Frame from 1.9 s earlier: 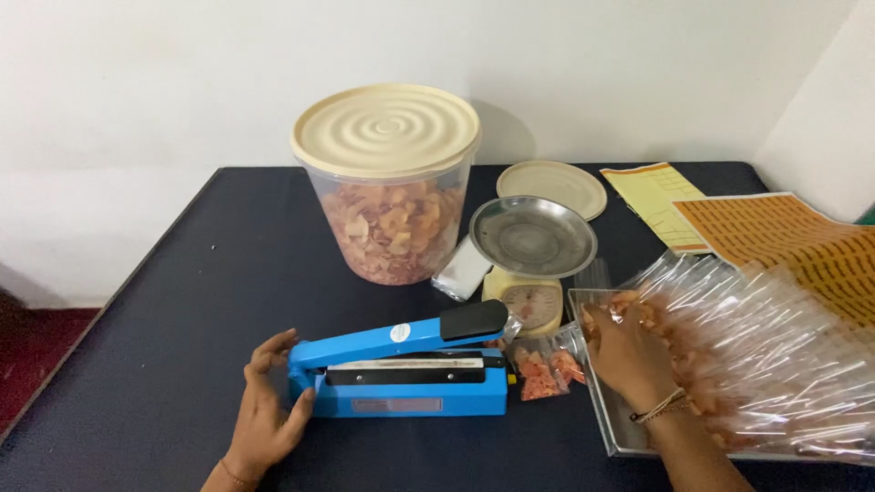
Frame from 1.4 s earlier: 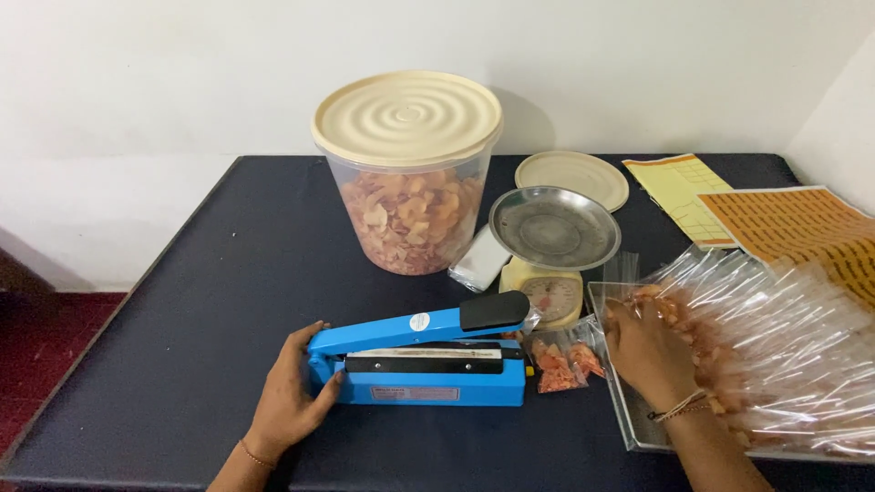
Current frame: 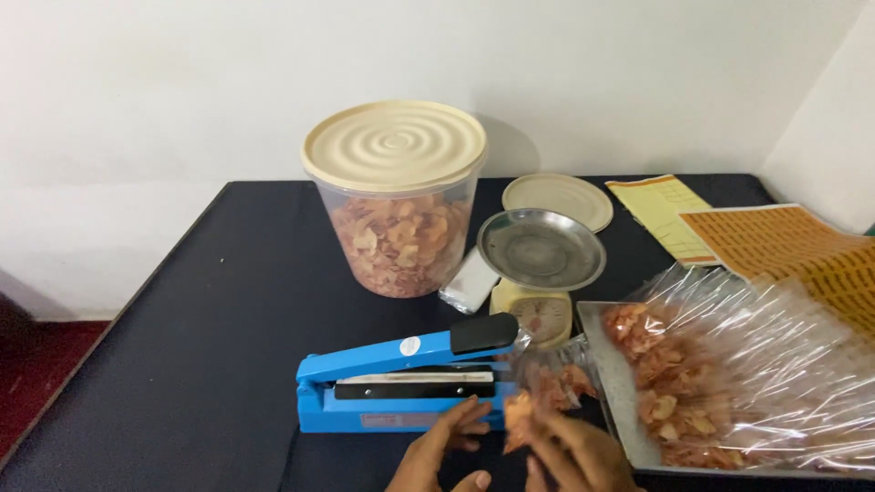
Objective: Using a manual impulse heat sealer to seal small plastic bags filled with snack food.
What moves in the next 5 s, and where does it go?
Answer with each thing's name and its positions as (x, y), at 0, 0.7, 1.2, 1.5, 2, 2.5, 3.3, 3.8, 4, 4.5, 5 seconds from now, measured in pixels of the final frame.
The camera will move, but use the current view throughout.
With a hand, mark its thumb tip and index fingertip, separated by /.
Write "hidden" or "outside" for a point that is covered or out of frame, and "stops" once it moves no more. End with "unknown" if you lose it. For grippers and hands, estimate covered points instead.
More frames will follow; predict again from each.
small clear bag of chips: (521, 410) (480, 461) (480, 468) (481, 445) (476, 450) (477, 456) (465, 443) (447, 424) (445, 421) (443, 415) (441, 411)
left hand: (489, 462)/(477, 393) (478, 445)/(478, 440) (476, 448)/(488, 455) (473, 440)/(492, 457) (471, 435)/(474, 451) (477, 445)/(483, 459) (473, 436)/(473, 432) (445, 409)/(453, 411) (448, 408)/(454, 408) (446, 403)/(450, 406) (445, 399)/(450, 399)
right hand: (535, 457)/(527, 425) (499, 449)/(499, 422) (506, 438)/(500, 446) (510, 437)/(504, 459) (507, 454)/(523, 415) (499, 458)/(501, 436) (491, 427)/(500, 397) (469, 460)/(458, 413) (469, 461)/(458, 409) (509, 392)/(501, 378) (424, 318)/(460, 332)

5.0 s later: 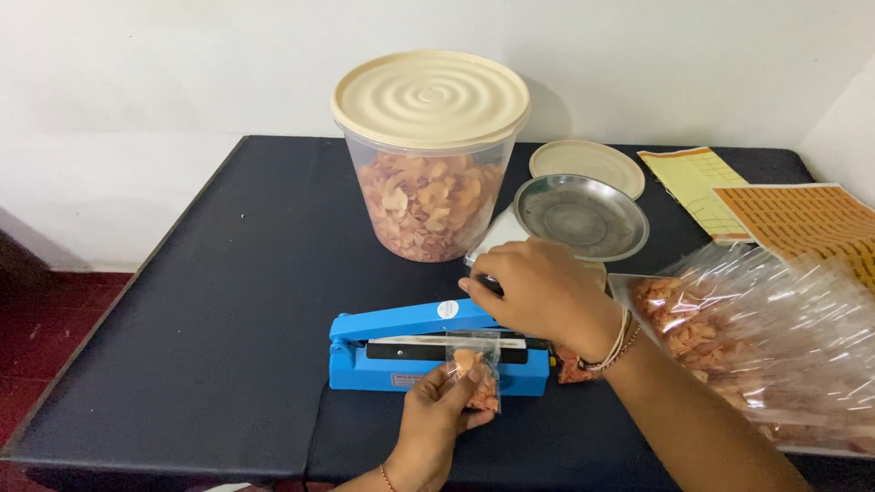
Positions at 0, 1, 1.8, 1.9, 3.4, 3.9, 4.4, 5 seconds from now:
right hand: (464, 282)/(499, 298) (475, 306)/(484, 317) (473, 309)/(507, 330) (472, 310)/(507, 330) (470, 310)/(512, 336) (468, 313)/(520, 328) (467, 314)/(527, 325) (468, 315)/(527, 328)

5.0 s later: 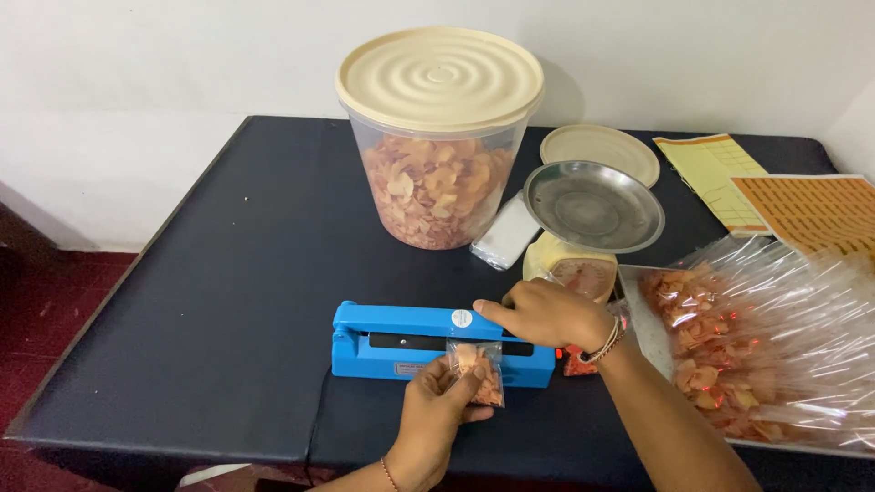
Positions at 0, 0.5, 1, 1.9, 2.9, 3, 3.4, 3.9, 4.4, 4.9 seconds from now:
left hand: (482, 362)/(486, 360) (482, 360)/(484, 358) (478, 364)/(483, 358) (478, 362)/(484, 362) (474, 360)/(461, 348) (471, 360)/(459, 349) (469, 364)/(452, 348) (481, 372)/(453, 341) (489, 384)/(455, 337) (483, 376)/(454, 335)
right hand: (473, 305)/(534, 320) (472, 306)/(533, 319) (472, 305)/(531, 319) (482, 295)/(480, 297) (553, 327)/(554, 273) (579, 329)/(597, 273) (531, 355)/(532, 340) (492, 371)/(494, 343) (499, 363)/(497, 350) (496, 363)/(500, 350)

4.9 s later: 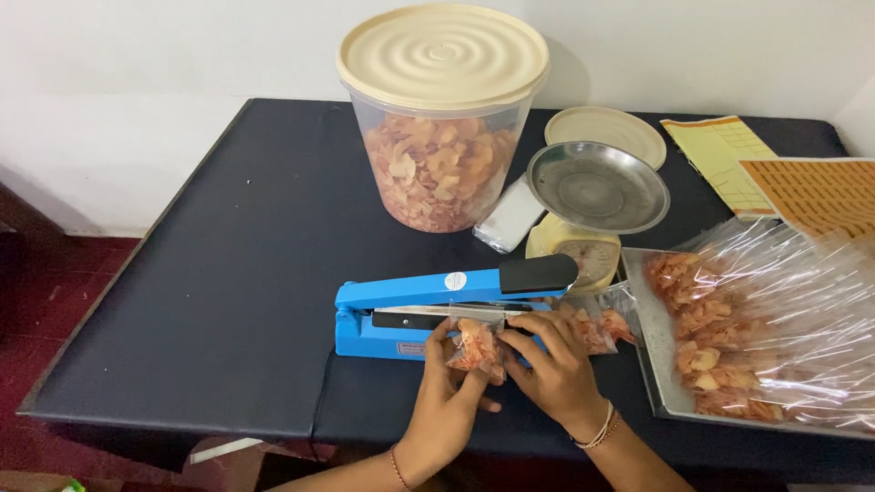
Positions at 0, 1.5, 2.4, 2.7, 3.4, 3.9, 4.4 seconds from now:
small clear bag of chips: (476, 346) (480, 346) (477, 336) (477, 336) (475, 350) (483, 366) (491, 359)
left hand: (487, 358)/(458, 319) (487, 343)/(498, 328) (484, 342)/(487, 327) (481, 341)/(484, 326) (484, 364)/(485, 344) (486, 368)/(496, 361) (493, 376)/(505, 358)
right hand: (500, 346)/(504, 333) (505, 335)/(507, 335) (514, 334)/(506, 337) (513, 336)/(506, 338) (514, 336)/(506, 339) (512, 353)/(512, 345) (517, 328)/(520, 331)

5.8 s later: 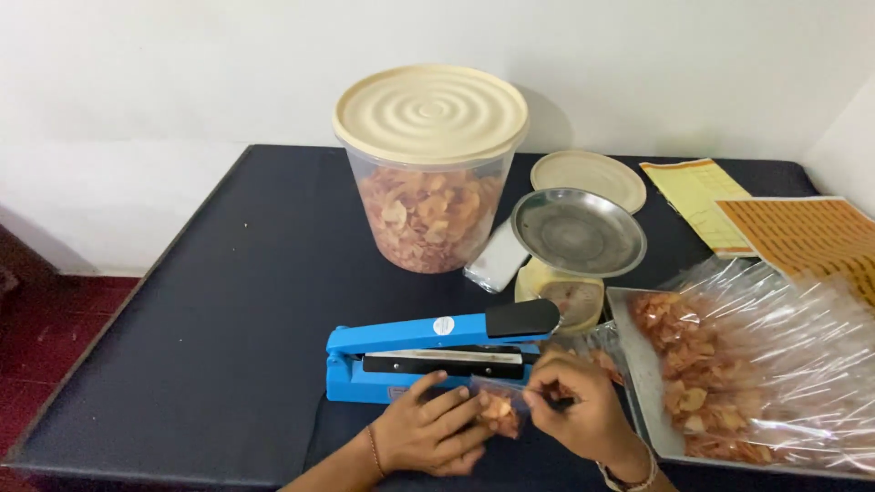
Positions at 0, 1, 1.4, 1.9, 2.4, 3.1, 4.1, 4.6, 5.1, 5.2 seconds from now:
small clear bag of chips: (498, 407) (485, 405) (484, 401) (476, 401) stops
left hand: (482, 455)/(490, 428) (494, 405)/(499, 395) (459, 399)/(448, 394) (463, 399)/(465, 393) (479, 449)/(480, 382) (473, 429)/(471, 379) stops
right hand: (523, 387)/(536, 400) (483, 411)/(487, 407) (511, 413)/(504, 407) (484, 430)/(477, 411) (486, 424)/(483, 409) (538, 413)/(548, 357) (522, 375)/(531, 337) (520, 369)/(527, 345) (514, 368)/(512, 324) (513, 367)/(511, 323)

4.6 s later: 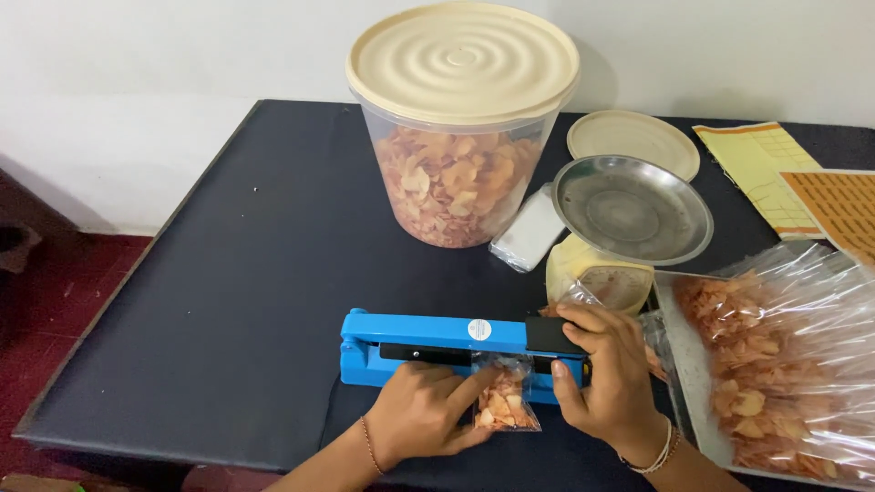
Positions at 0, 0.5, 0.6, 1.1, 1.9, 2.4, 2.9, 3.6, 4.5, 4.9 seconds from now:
right hand: (559, 360)/(568, 333) (553, 360)/(552, 309) (552, 358)/(551, 308) (551, 358)/(552, 310) (553, 354)/(551, 314) (562, 362)/(552, 319) (568, 366)/(553, 325) (587, 374)/(558, 331) (614, 388)/(593, 317) (583, 351)/(571, 350)

